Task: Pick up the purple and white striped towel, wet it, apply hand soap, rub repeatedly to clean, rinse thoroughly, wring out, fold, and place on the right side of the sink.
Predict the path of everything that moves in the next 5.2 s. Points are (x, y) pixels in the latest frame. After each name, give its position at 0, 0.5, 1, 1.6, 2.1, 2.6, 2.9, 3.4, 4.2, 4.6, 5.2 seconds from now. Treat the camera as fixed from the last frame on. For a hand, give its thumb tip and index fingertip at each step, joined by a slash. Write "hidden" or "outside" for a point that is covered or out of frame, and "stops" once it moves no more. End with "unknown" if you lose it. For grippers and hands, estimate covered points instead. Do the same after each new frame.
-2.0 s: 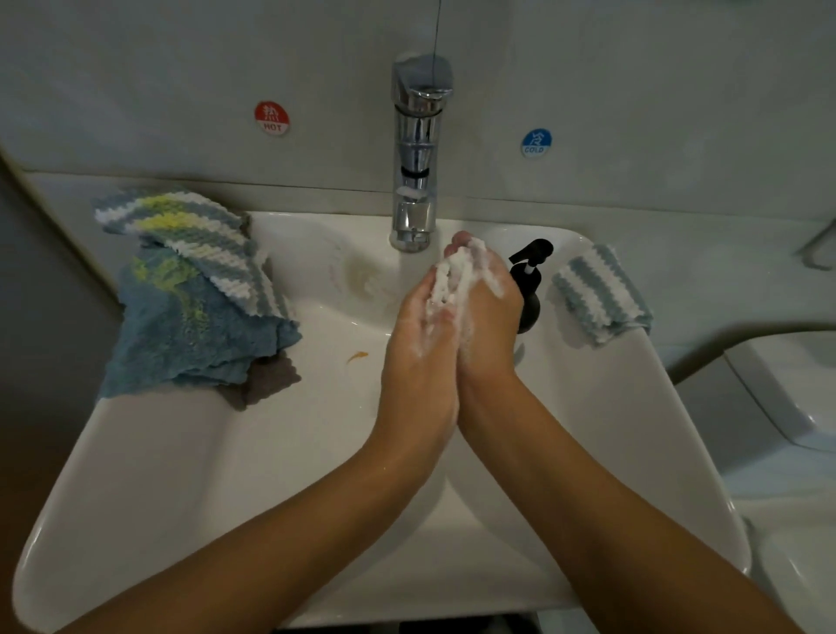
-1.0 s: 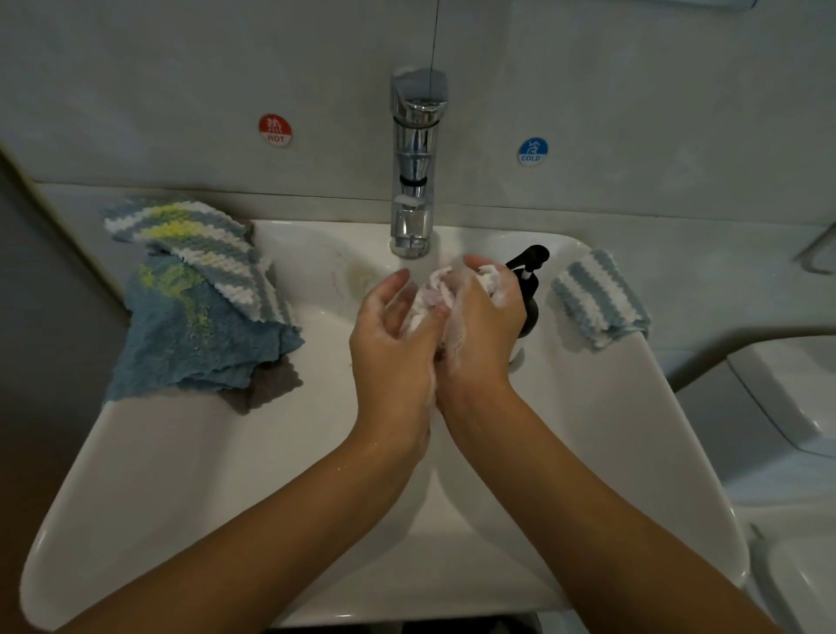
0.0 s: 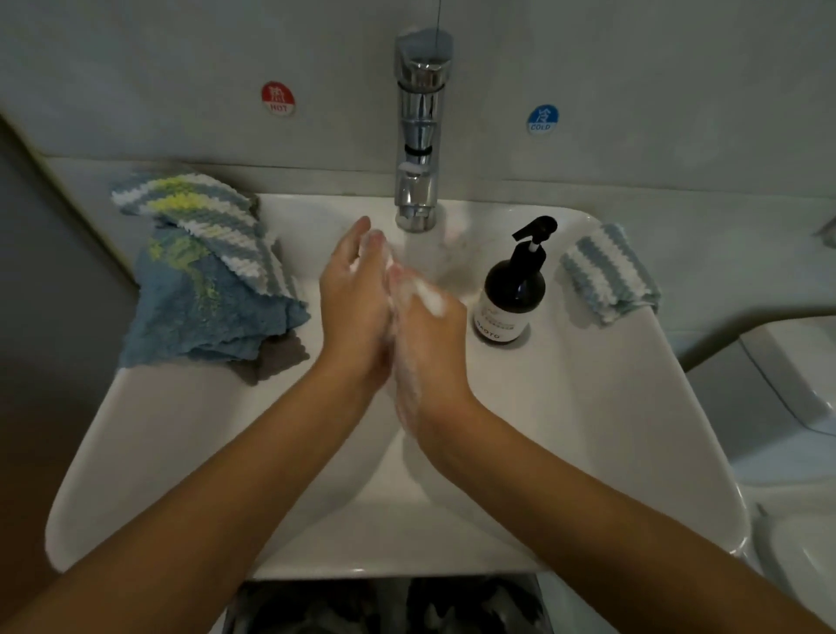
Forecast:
purple and white striped towel: (389, 281) (438, 267) (434, 275) (398, 270) (402, 270) (406, 276) (413, 279) (384, 268) (397, 256) (414, 276) (422, 272)
chrome faucet lever handle: (425, 50) (425, 50) (425, 50) (425, 50) (418, 41) (421, 31) stops
left hand: (376, 234)/(375, 216) (424, 253)/(426, 222) (434, 264)/(438, 248) (421, 249)/(409, 241) (423, 256)/(407, 242) (428, 255)/(409, 238) (440, 263)/(418, 254) (393, 241)/(393, 257) (397, 245)/(405, 247) (406, 243)/(414, 272) (398, 239)/(384, 239)
right hand: (392, 268)/(366, 271) (440, 255)/(418, 253) (448, 237)/(422, 243) (435, 135)/(479, 100) (412, 47)/(428, 24) outside (451, 67)/(462, 39) (397, 250)/(378, 245) (399, 243)/(394, 252) (408, 252)/(393, 276) (429, 248)/(436, 228)

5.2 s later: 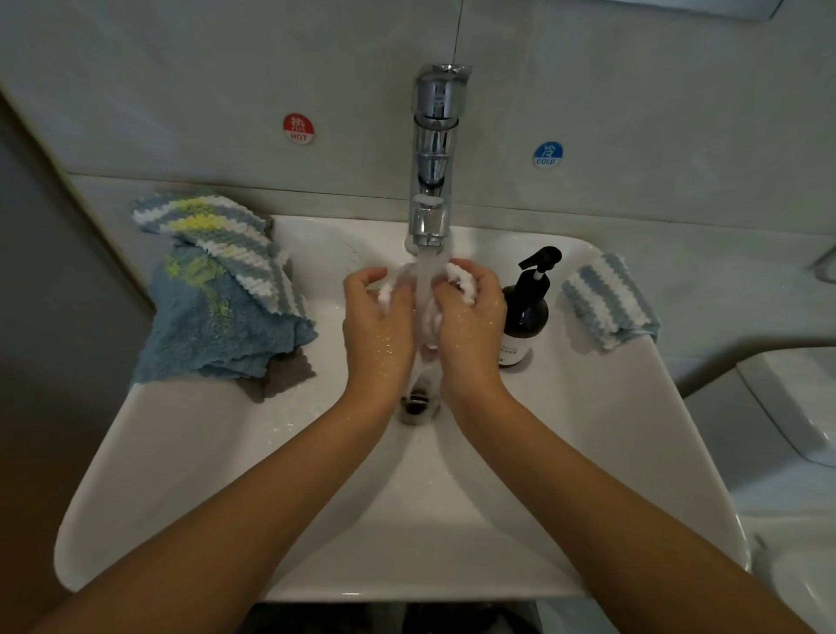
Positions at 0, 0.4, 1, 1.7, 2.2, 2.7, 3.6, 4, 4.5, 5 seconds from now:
purple and white striped towel: (428, 298) (430, 299) (422, 313) (421, 309) (428, 300) (423, 306) (417, 306) (426, 314) (411, 308) (437, 297)
left hand: (406, 267)/(392, 266) (406, 274)/(417, 283) (404, 273)/(424, 303) (406, 268)/(424, 277) (417, 266)/(428, 270) (417, 260)/(428, 303) (409, 271)/(416, 283) (416, 264)/(435, 294) (395, 267)/(409, 256) (442, 278)/(427, 267)
right hand: (436, 276)/(443, 257) (441, 267)/(440, 265) (434, 270)/(424, 287) (419, 267)/(414, 275) (436, 263)/(424, 269) (424, 261)/(412, 285) (431, 277)/(417, 293) (434, 275)/(421, 280) (411, 278)/(403, 285) (449, 277)/(446, 262)

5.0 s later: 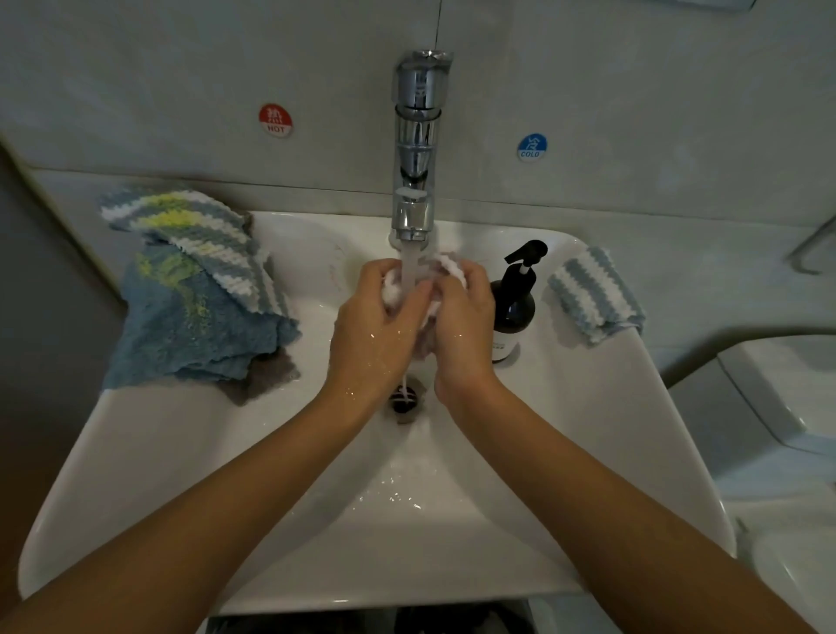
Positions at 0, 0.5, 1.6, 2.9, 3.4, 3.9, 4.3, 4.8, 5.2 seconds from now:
purple and white striped towel: (423, 293) (397, 291) (390, 297) (411, 312) (402, 310) (390, 301) (409, 295) (395, 292) (403, 290)
left hand: (427, 274)/(412, 262) (412, 269)/(407, 287) (392, 268)/(394, 245) (407, 267)/(416, 283) (381, 261)/(400, 301) (382, 267)/(378, 248) (410, 284)/(403, 251) (384, 259)/(408, 288) (385, 251)/(416, 301)
right hand: (434, 272)/(431, 257) (418, 267)/(390, 291) (398, 267)/(385, 275) (411, 267)/(396, 293) (412, 285)/(391, 290) (399, 259)/(374, 289) (420, 282)/(410, 267) (399, 257)/(390, 287) (404, 261)/(391, 304)

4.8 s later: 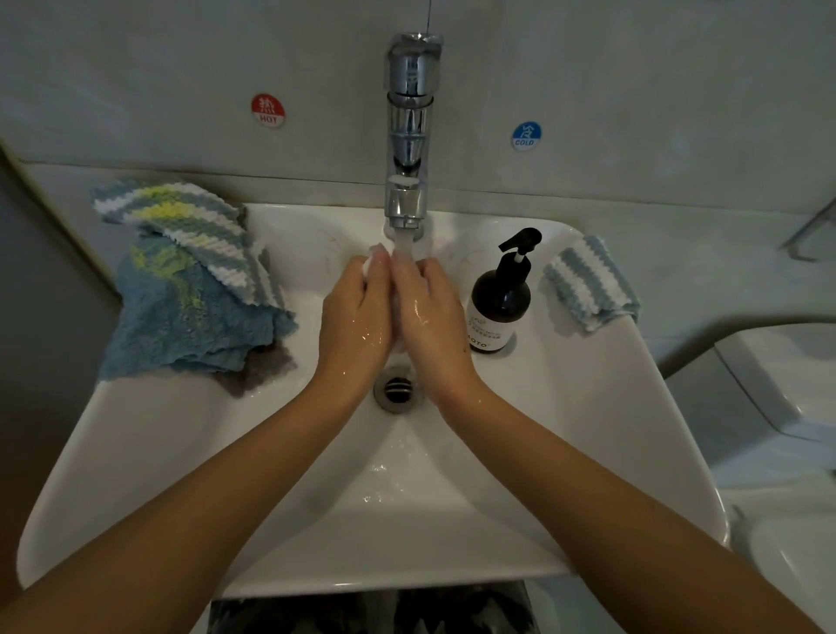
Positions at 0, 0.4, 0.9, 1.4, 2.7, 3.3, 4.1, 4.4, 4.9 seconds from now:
purple and white striped towel: (389, 281) (397, 279) (396, 269) (398, 276) (403, 295) (382, 265) (379, 257) (402, 278) (397, 280)
left hand: (378, 248)/(402, 277) (379, 240)/(411, 290) (381, 258)/(387, 237) (399, 265)/(390, 241) (396, 247)/(411, 294) (387, 255)/(390, 227) (389, 241)/(391, 243) (397, 243)/(419, 283) (390, 245)/(396, 257)
right hand: (392, 245)/(384, 277) (398, 250)/(386, 293) (411, 242)/(401, 249) (424, 256)/(410, 258) (413, 264)/(396, 274) (388, 247)/(371, 259) (401, 236)/(387, 255) (408, 242)/(389, 279) (409, 254)/(393, 260)

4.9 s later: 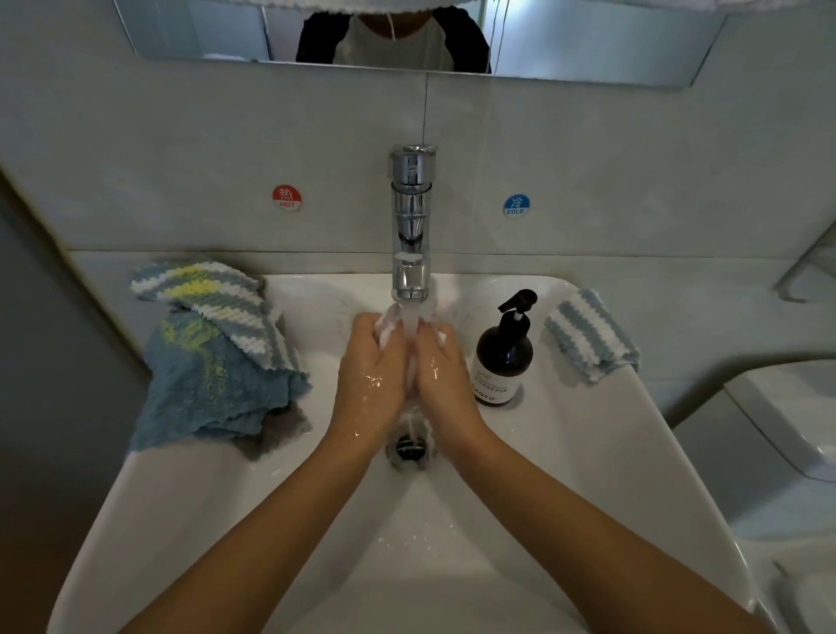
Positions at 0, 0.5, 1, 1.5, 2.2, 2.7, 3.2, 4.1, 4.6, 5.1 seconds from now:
purple and white striped towel: (406, 342) (418, 338) (409, 349) (421, 361) (422, 344) (427, 343) (431, 339) (426, 336) (429, 351) (415, 351)
left hand: (399, 312)/(404, 322) (388, 308)/(415, 326) (396, 318)/(399, 323) (409, 313)/(430, 348) (392, 309)/(406, 315) (397, 322)/(397, 316) (427, 326)/(428, 368) (419, 350)/(405, 293) (425, 321)/(417, 320) (387, 324)/(394, 313)
right hand: (416, 318)/(402, 323) (414, 329)/(413, 304) (421, 310)/(405, 306) (417, 312)/(392, 346) (413, 302)/(408, 315) (415, 346)/(408, 321) (431, 324)/(403, 350) (428, 306)/(424, 316) (444, 300)/(414, 321) (407, 317)/(413, 320)

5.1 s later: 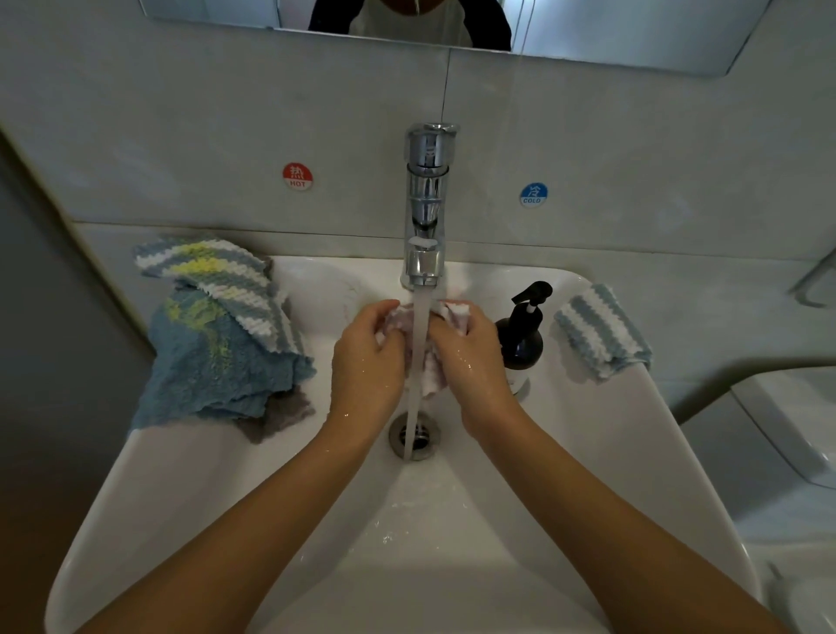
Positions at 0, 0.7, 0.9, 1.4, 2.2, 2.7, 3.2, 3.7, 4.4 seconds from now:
purple and white striped towel: (425, 340) (437, 344) (435, 342) (424, 348) (424, 348) (420, 336) (429, 341) (411, 343) (428, 365)
left hand: (397, 311)/(404, 300) (421, 329)/(425, 287) (434, 324)/(423, 297) (407, 303)/(421, 348) (406, 290)/(408, 302) (410, 312)/(415, 298) (430, 298)/(428, 331) (393, 296)/(407, 315) (416, 311)/(429, 345)
right hand: (418, 305)/(424, 308) (483, 289)/(411, 307) (472, 291)/(414, 310) (424, 313)/(403, 335) (423, 327)/(411, 311) (417, 315)/(427, 295) (434, 294)/(412, 327) (412, 303)/(402, 321) (425, 299)/(411, 341)

